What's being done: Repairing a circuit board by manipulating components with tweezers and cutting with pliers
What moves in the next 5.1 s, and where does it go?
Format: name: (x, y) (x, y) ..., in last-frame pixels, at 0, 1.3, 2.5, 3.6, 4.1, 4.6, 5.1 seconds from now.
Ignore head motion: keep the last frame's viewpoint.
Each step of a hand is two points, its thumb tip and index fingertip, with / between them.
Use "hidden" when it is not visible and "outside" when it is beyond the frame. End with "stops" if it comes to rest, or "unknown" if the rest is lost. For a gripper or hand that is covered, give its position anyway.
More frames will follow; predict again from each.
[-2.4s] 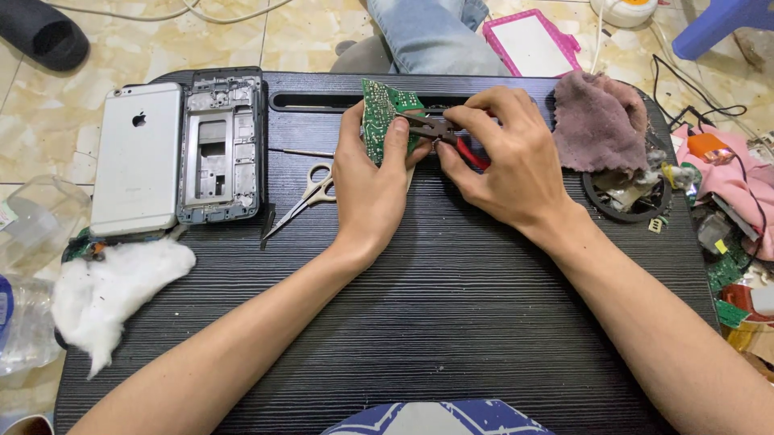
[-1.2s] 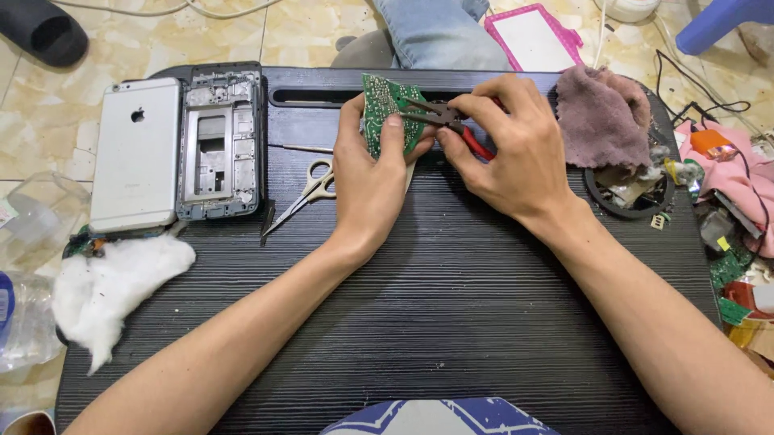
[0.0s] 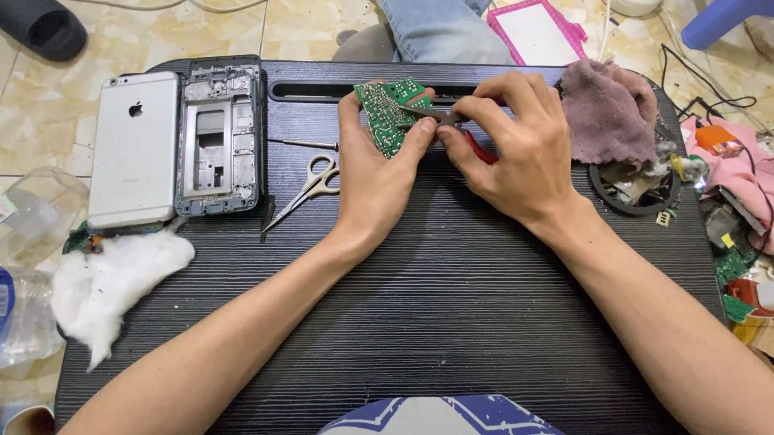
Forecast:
green circuit board: (391, 112) (386, 111) (368, 113) (387, 106) (403, 109) stops
red-handled pliers: (453, 122) (450, 123) (483, 124) (536, 97) stops
metal tweezers: (412, 169) (412, 169) (412, 169) (451, 191) (512, 119) (495, 126) (485, 127)
left hand: (430, 120)/(393, 91) (422, 123)/(385, 91) (406, 131)/(371, 106) (398, 133)/(385, 99) (413, 131)/(408, 95) (426, 124)/(410, 92) (423, 123)/(409, 99)
right hand: (441, 123)/(458, 110) (435, 129)/(449, 112) (471, 130)/(479, 115) (464, 149)/(444, 157) (498, 91)/(479, 119) (450, 127)/(460, 111) (445, 137)/(453, 115)

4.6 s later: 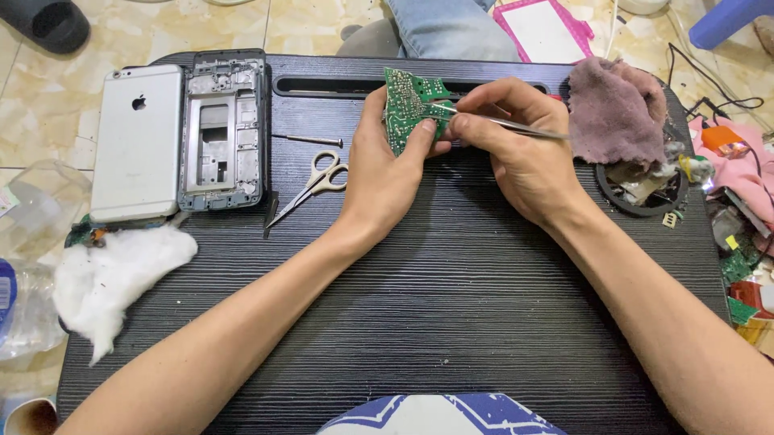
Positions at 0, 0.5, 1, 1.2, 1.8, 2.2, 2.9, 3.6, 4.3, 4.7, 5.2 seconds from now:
metal tweezers: (501, 123) (490, 125) (494, 115) (496, 111) (499, 114) (498, 117) (483, 138) (512, 104) (506, 109) stops
left hand: (431, 121)/(415, 88) (428, 119)/(414, 95) (421, 115)/(408, 91) (435, 117)/(415, 93) (438, 115)/(424, 95) (438, 116)/(429, 107) (431, 113)/(432, 111) (432, 114)/(429, 101) stops
right hand: (455, 124)/(465, 108) (450, 134)/(458, 112) (469, 118)/(456, 106) (480, 104)/(461, 102) (468, 118)/(481, 105) (464, 121)/(482, 112) (437, 140)/(454, 128) (474, 98)/(477, 89) (469, 110)/(473, 96) (473, 107)/(481, 97) (469, 110)/(477, 101)

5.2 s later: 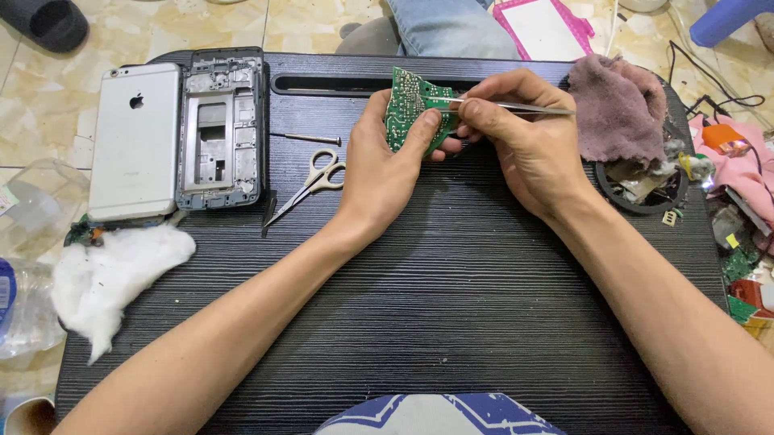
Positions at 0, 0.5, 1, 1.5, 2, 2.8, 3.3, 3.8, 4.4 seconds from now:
green circuit board: (417, 105) (415, 105) (409, 101) (394, 98) (384, 99) (405, 106) (406, 108) stops
red-handled pliers: (532, 82) (532, 82) (532, 82) (532, 82) (532, 82) (458, 108) (461, 116) (454, 115) (454, 121)
metal tweezers: (501, 106) (496, 116) (516, 102) (460, 183) (428, 187) stops
left hand: (437, 110)/(427, 100) (431, 110)/(434, 107) (427, 106)/(421, 103) (389, 90)/(402, 90) (407, 103)/(395, 94) (424, 132)/(388, 59) (431, 119)/(388, 48) (438, 122)/(406, 55) (436, 128)/(407, 56)
right hand: (467, 108)/(475, 98) (451, 120)/(466, 109) (480, 89)/(492, 88) (440, 152)/(424, 148) (471, 152)/(443, 131) (466, 117)/(458, 96) (448, 128)/(469, 101) (447, 129)/(465, 105) (446, 137)/(460, 115)

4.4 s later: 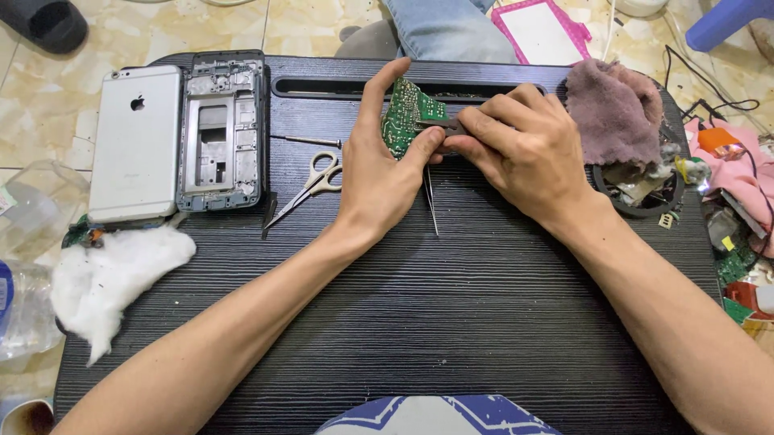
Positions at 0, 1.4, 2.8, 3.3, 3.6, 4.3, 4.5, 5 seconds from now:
red-handled pliers: (456, 126) (455, 126) (472, 130) (472, 125) (475, 124) (477, 127) (477, 128) (477, 133)
left hand: (436, 132)/(408, 61) (437, 127)/(394, 51) (444, 128)/(416, 88) (442, 127)/(416, 88) (442, 129)/(410, 78) (445, 139)/(405, 82) (447, 136)/(434, 114) (446, 141)/(435, 116)
right hand: (446, 140)/(461, 119) (445, 137)/(463, 123) (471, 138)/(504, 142) (487, 142)/(498, 126) (482, 134)/(475, 101) (487, 136)/(469, 108) (488, 135)/(471, 110) (491, 137)/(472, 120)

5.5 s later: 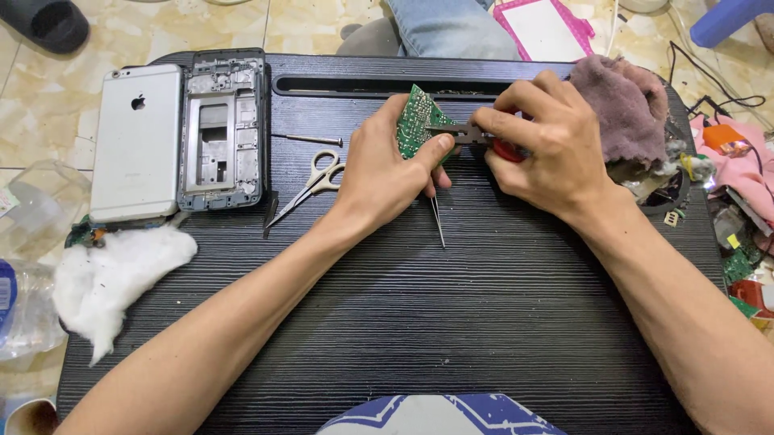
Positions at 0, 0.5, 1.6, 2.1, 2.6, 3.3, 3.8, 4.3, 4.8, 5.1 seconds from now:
green circuit board: (422, 121) (424, 119) (433, 128) (434, 131) (426, 131) (425, 135) (426, 136) (432, 131) stops
red-handled pliers: (480, 134) (483, 130) (497, 113) (492, 117) (486, 120) (478, 114) (471, 103) (474, 114) (469, 119) (468, 119)
left hand: (450, 141)/(436, 109) (452, 138)/(439, 104) (443, 116)/(447, 114) (459, 121)/(457, 118) (450, 115)/(429, 128) (454, 113)/(435, 131) (455, 108)/(421, 138) (457, 122)/(453, 114) (452, 121)/(440, 127) (452, 124)/(429, 94)
right hand: (494, 137)/(474, 120) (498, 134)/(479, 113) (507, 120)/(505, 101) (495, 126)/(484, 92) (483, 127)/(478, 102) (470, 117)/(486, 107) (479, 107)/(489, 114) (464, 120)/(479, 100) (457, 125)/(476, 111) (458, 127)/(475, 111)

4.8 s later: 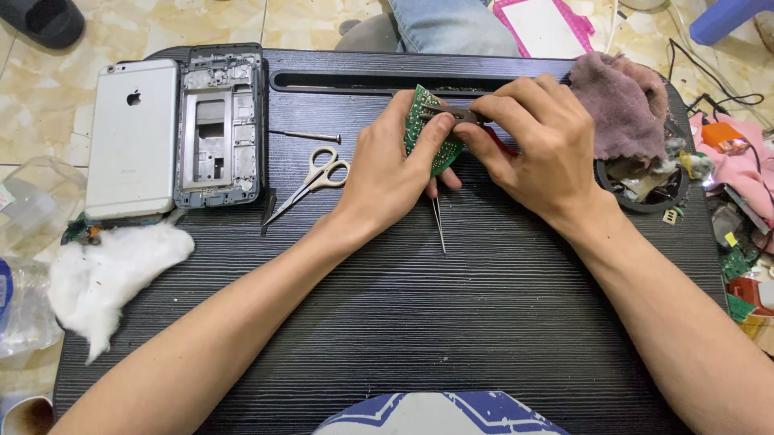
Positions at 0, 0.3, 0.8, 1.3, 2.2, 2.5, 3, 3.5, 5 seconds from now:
red-handled pliers: (469, 116) (468, 116) (467, 116) (467, 115) (467, 113) (466, 117) (475, 105) (481, 102) (465, 103)
left hand: (451, 118)/(440, 124) (452, 120)/(429, 91) (453, 120)/(439, 115) (453, 120)/(431, 99) (452, 119)/(436, 126) (452, 121)/(434, 132) (456, 112)/(436, 119) (450, 110)/(439, 124) (455, 128)/(466, 116)
right hand: (457, 122)/(476, 108) (458, 123)/(475, 108) (457, 124)/(475, 109) (456, 125)/(473, 107) (461, 119)/(474, 105) (460, 125)/(478, 110) (465, 110)/(482, 97) (464, 107)/(484, 91) (469, 104)/(479, 108)

